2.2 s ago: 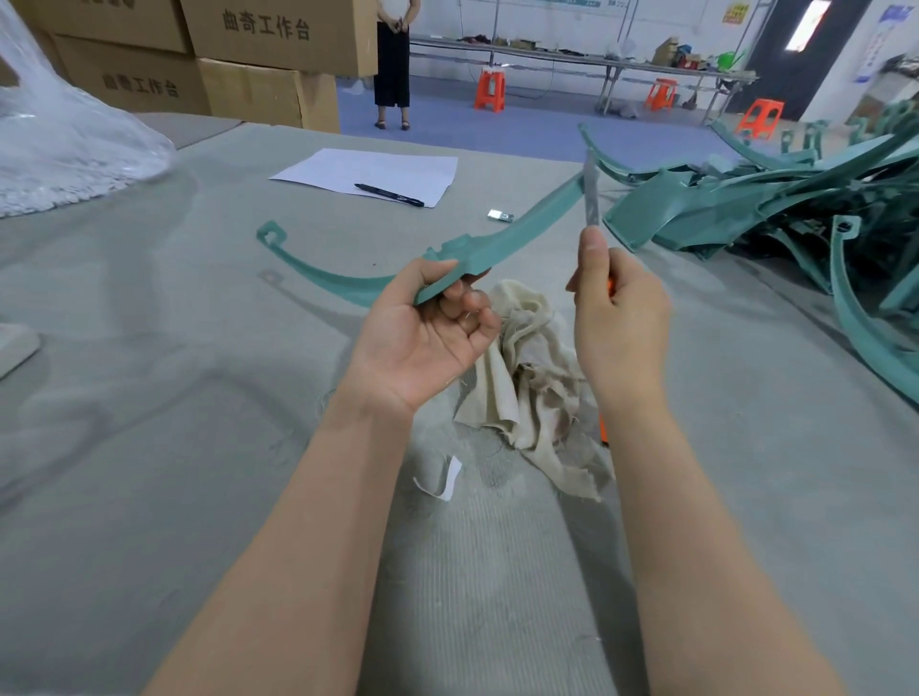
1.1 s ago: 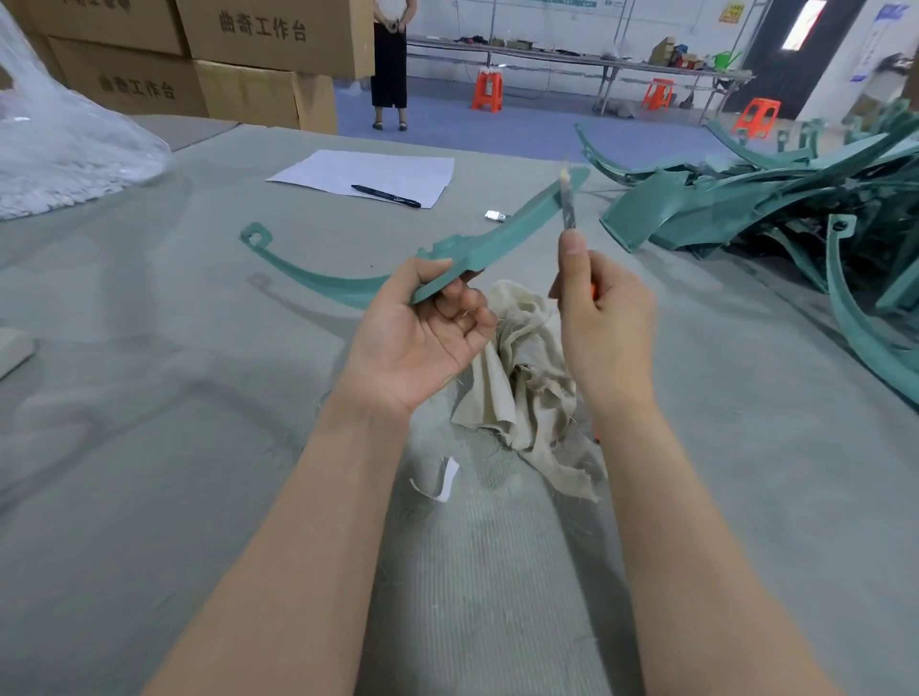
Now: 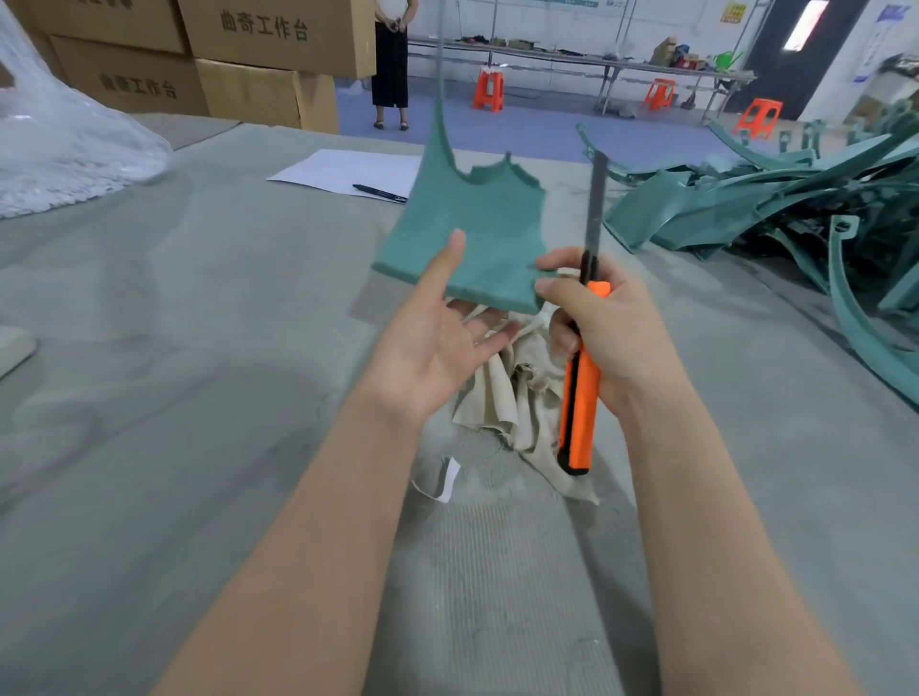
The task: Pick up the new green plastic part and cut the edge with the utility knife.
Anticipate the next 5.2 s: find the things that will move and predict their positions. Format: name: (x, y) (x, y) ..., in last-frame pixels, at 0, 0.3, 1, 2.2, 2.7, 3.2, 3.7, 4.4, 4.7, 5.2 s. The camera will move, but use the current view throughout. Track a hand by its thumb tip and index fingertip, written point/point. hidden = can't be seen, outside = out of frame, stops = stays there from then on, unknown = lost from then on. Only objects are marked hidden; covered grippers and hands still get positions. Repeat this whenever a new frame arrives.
green plastic part with long curved arm: (468, 230) (430, 246) (442, 241) (479, 258) (472, 256) (473, 253) (457, 254) (455, 253) (418, 264) (451, 251)
orange utility knife: (586, 319) (566, 324) (560, 355) (560, 343) (532, 354) (471, 389) (510, 344) (460, 379) (500, 348) (490, 355)
left hand: (462, 234)/(497, 251) (446, 261)/(446, 258) (442, 260)/(443, 253) (456, 278)/(471, 274) (455, 276)/(470, 274) (449, 276)/(467, 273) (441, 268)/(459, 263) (443, 274)/(457, 267) (424, 270)/(437, 274) (449, 277)/(462, 265)
right hand: (538, 287)/(542, 269) (537, 255)/(514, 267) (537, 262)/(530, 293) (541, 250)/(541, 321) (501, 269)/(504, 339) (428, 320)/(459, 390) (488, 261)/(496, 329) (423, 314)/(457, 372) (473, 274)/(489, 343) (464, 281)/(478, 349)

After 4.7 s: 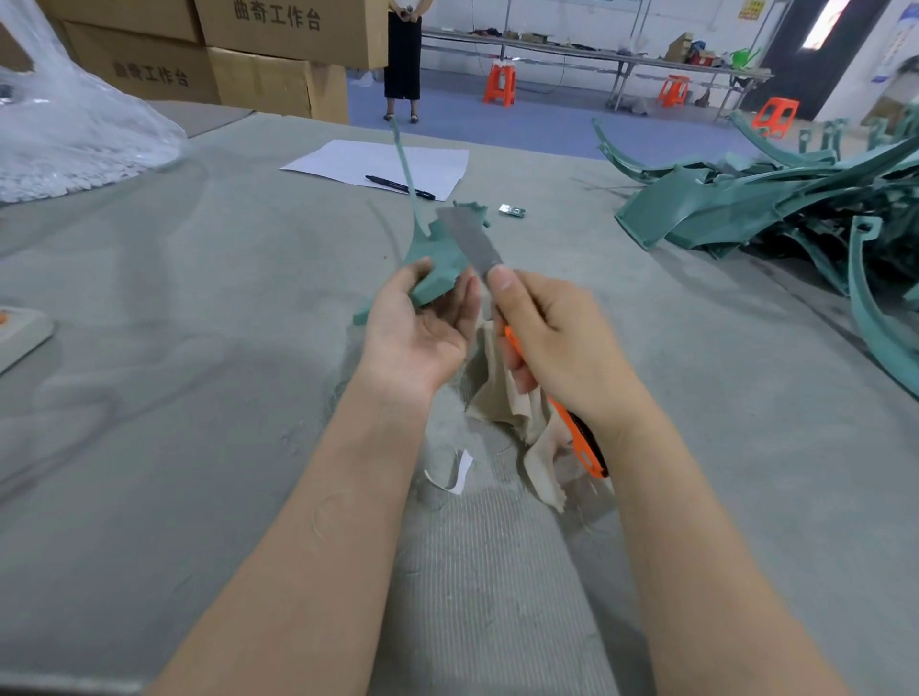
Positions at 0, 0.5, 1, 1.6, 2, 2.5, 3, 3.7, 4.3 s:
green plastic part with long curved arm: (435, 255) (469, 242) (480, 250) (434, 246) (422, 242) (413, 242) (416, 229) (405, 228) (415, 216)
orange utility knife: (517, 342) (507, 348) (490, 370) (545, 305) (542, 309) (586, 317) (553, 329) (573, 335) (551, 344)
left hand: (440, 262)/(454, 266) (467, 269)/(480, 257) (466, 265)/(490, 261) (445, 256)/(463, 252) (447, 249)/(452, 245) (437, 248)/(440, 245) (445, 242)/(445, 235) (433, 240)/(425, 229) (454, 226)/(477, 237)
right hand: (492, 266)/(506, 336) (483, 273)/(495, 342) (452, 312)/(490, 371) (479, 275)/(490, 297) (488, 277)/(503, 302) (542, 269)/(543, 304) (499, 284)/(496, 306) (522, 294)/(521, 295) (498, 272)/(497, 291)

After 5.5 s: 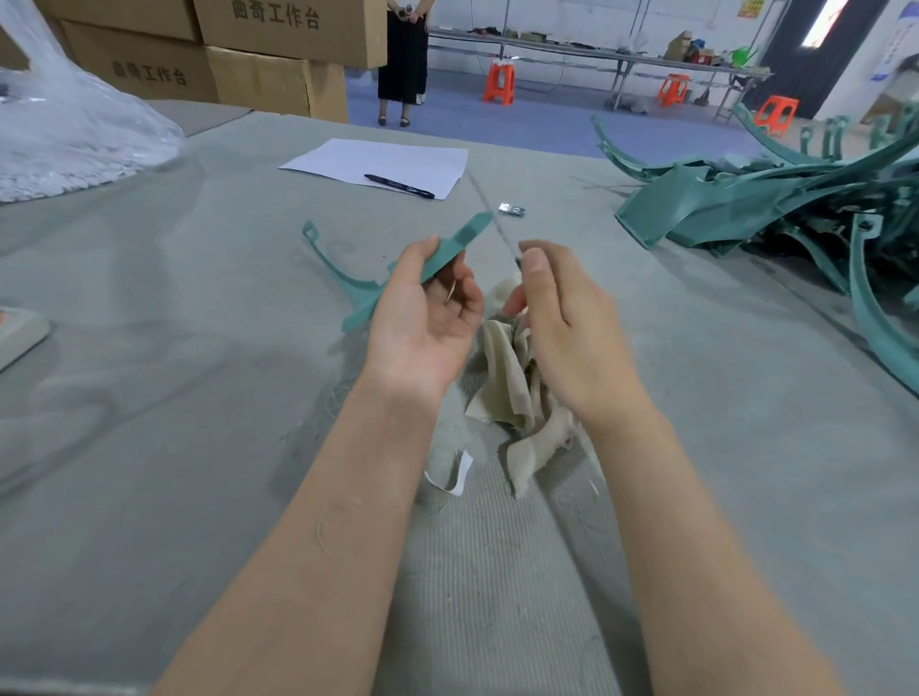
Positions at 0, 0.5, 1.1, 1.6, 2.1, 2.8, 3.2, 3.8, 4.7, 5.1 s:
green plastic part with long curved arm: (414, 270) (424, 265) (475, 266) (478, 238) (490, 248) (501, 235) (495, 255) (453, 250) (498, 307) (519, 248)
orange utility knife: (534, 294) (532, 319) (623, 328) (551, 308) (604, 291) (556, 302) (622, 289) (577, 306) (644, 361) (637, 361)
left hand: (447, 242)/(452, 248) (456, 235)/(468, 245) (436, 207)/(497, 236) (463, 259)/(481, 237) (476, 264)/(504, 244) (488, 269)/(522, 263) (498, 282)/(527, 272) (450, 257)/(461, 252) (480, 307)/(502, 300) (433, 200)/(510, 227)
right hand: (529, 251)/(512, 250) (470, 286)/(499, 280) (604, 240)/(588, 240) (500, 258)/(523, 306) (575, 228)/(589, 297) (505, 258)/(529, 304) (593, 219)/(603, 292) (523, 252)/(556, 318) (570, 298)/(570, 292) (588, 281)/(589, 295)

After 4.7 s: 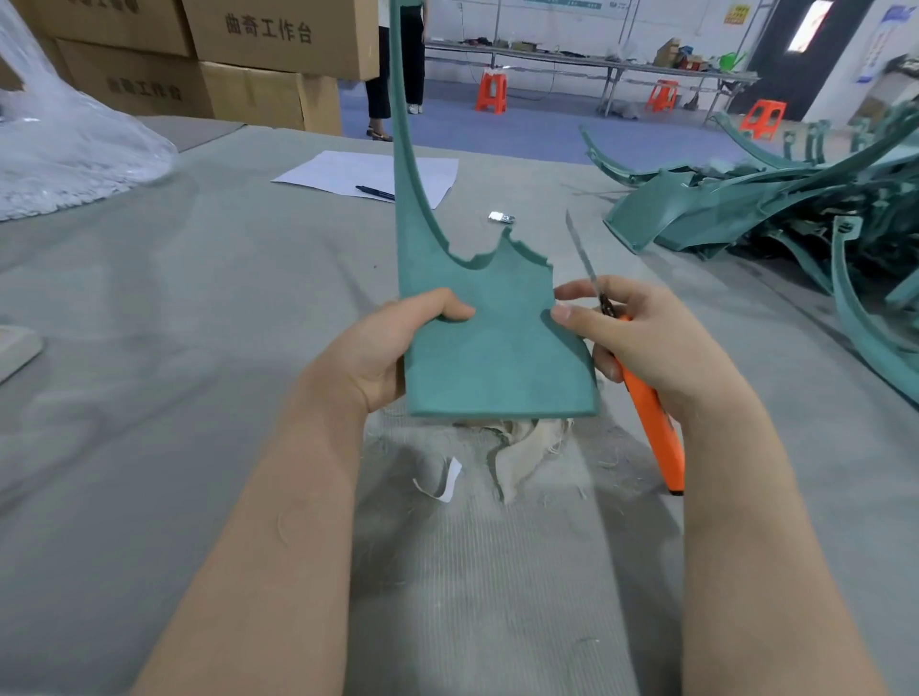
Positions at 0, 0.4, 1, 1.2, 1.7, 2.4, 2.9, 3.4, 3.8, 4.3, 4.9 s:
green plastic part with long curved arm: (485, 316) (503, 258) (447, 248) (433, 244) (429, 255) (446, 255) (451, 251) (439, 250) stops
orange utility knife: (629, 366) (622, 366) (645, 284) (620, 278) (579, 257) (555, 304) (546, 312) (516, 340) (487, 364) (512, 323) (515, 328)
left hand: (468, 316)/(489, 308) (417, 214)/(495, 238) (443, 260)/(444, 254) (430, 258)/(431, 250) (423, 269)/(426, 255) (439, 268)/(447, 262) (440, 269)/(452, 257) (429, 268)/(434, 264) (426, 264)/(438, 251) (422, 264)/(439, 260) (429, 263)/(444, 260)
right hand: (555, 306)/(555, 299) (573, 289)/(574, 302) (615, 239)/(625, 259) (590, 308)/(601, 306) (567, 266)/(555, 282) (548, 261)/(561, 318) (533, 267)/(543, 330) (496, 288)/(496, 342) (458, 311)/(488, 373) (494, 279)/(513, 342) (504, 274)/(518, 341)

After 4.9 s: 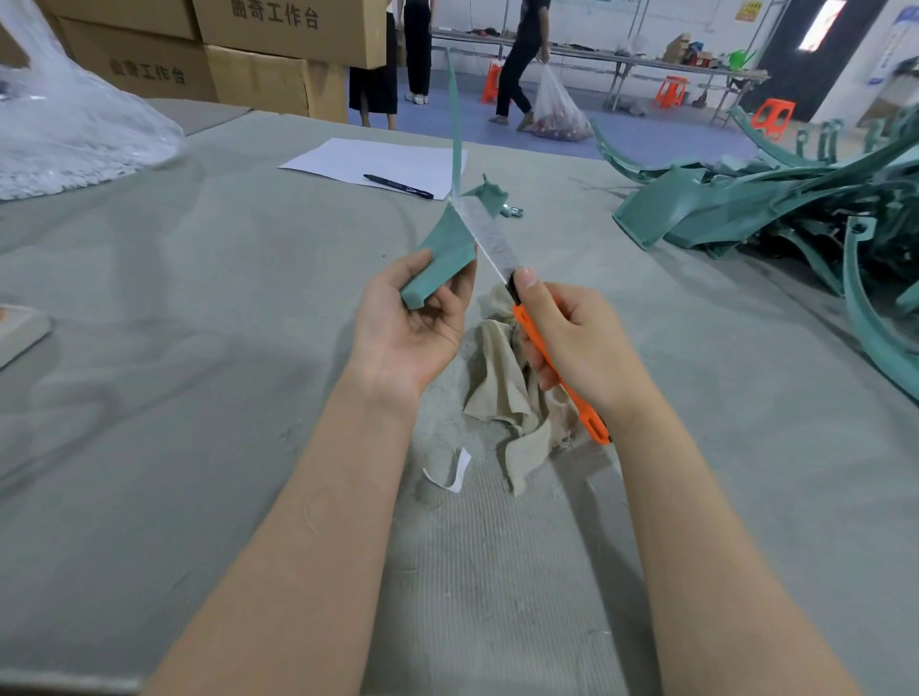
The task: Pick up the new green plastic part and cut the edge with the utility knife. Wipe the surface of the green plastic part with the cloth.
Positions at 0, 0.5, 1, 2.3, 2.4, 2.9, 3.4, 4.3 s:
green plastic part with long curved arm: (449, 243) (453, 232) (439, 238) (461, 232) (450, 240) (449, 241) (427, 241) (389, 229)
orange utility knife: (528, 320) (508, 351) (526, 313) (518, 342) (521, 329) (516, 318) (476, 357) hidden
beige cloth rag: (520, 382) (520, 382) (520, 382) (520, 382) (520, 382) (520, 382) (520, 382) (571, 251)
left hand: (443, 253)/(459, 250) (446, 250)/(462, 231) (434, 250)/(450, 244) (445, 255)/(459, 241) (441, 257)/(460, 242) (439, 253)/(457, 251) (427, 255)/(437, 247) (408, 241)/(409, 232)
right hand: (519, 266)/(531, 334) (479, 296)/(512, 367) (513, 265)/(521, 333) (497, 282)/(514, 355) (506, 273)/(514, 343) (503, 270)/(510, 332) (447, 315)/(476, 373) (652, 176)/(658, 141)

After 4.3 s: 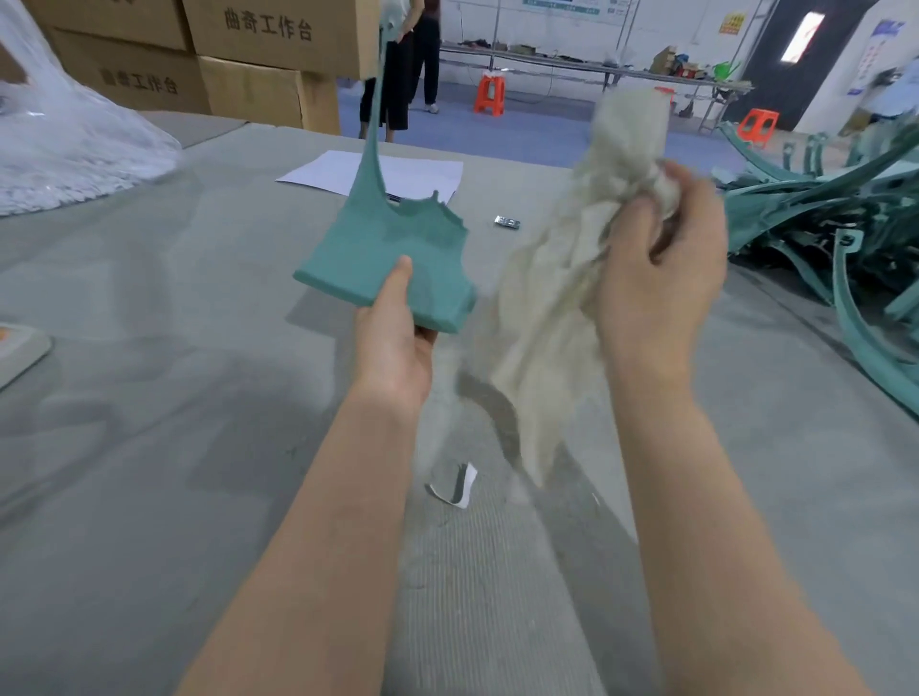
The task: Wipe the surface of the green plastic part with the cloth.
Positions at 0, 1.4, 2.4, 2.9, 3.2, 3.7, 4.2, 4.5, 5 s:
green plastic part with long curved arm: (392, 247) (500, 307) (518, 317) (492, 308) (496, 319) (507, 328) (508, 334) (505, 331) (490, 304)
beige cloth rag: (577, 273) (594, 308) (523, 309) (552, 327) (517, 306) (531, 322) (547, 336) (553, 322) (547, 411)
left hand: (412, 258)/(412, 249) (468, 274)/(479, 263) (455, 267)/(498, 274) (445, 257)/(479, 279) (464, 264)/(493, 295) (476, 267)/(495, 306) (482, 277)/(500, 313) (466, 275)/(483, 289) (443, 265)/(474, 299)
right hand: (653, 198)/(657, 164) (623, 228)/(594, 282) (477, 249)/(480, 247) (538, 273)/(543, 277) (489, 241)/(505, 212) (503, 247)/(517, 269) (507, 240)/(521, 281) (581, 222)/(558, 245) (474, 293)/(468, 297)

